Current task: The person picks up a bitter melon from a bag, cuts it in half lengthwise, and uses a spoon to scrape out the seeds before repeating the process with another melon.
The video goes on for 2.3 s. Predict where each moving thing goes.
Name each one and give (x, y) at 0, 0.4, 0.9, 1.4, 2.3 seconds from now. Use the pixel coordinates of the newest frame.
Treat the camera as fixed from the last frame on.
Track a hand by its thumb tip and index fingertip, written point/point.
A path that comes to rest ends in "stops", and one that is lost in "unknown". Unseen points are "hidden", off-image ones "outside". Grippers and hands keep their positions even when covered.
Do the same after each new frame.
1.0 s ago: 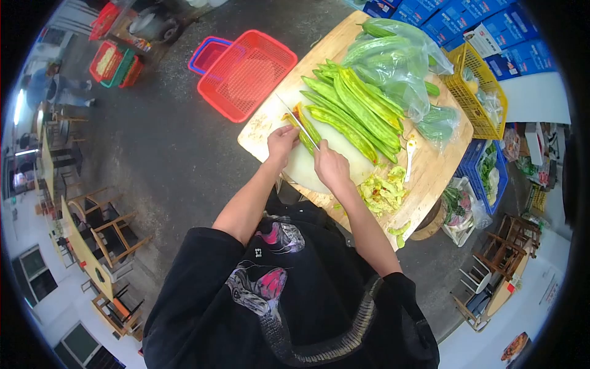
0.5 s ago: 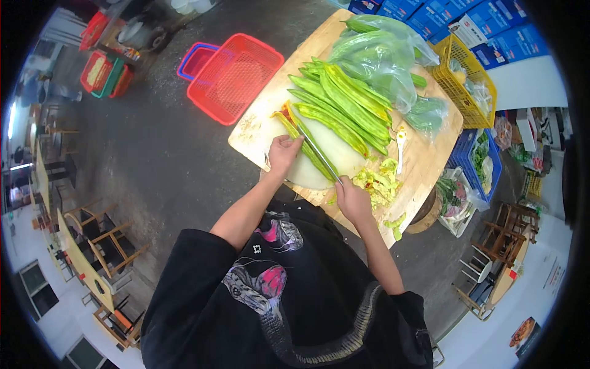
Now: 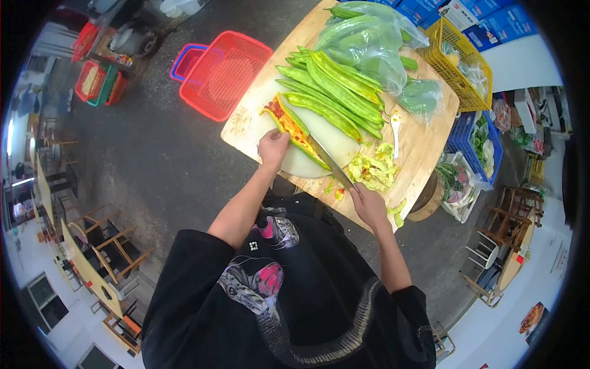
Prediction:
kitchen knife: (334, 166) (332, 169) (318, 153) (318, 151) (308, 141)
right hand: (352, 190)/(354, 188) (350, 194)/(352, 191) (337, 177)/(339, 171) (339, 175)/(341, 172) (326, 160)/(329, 157)

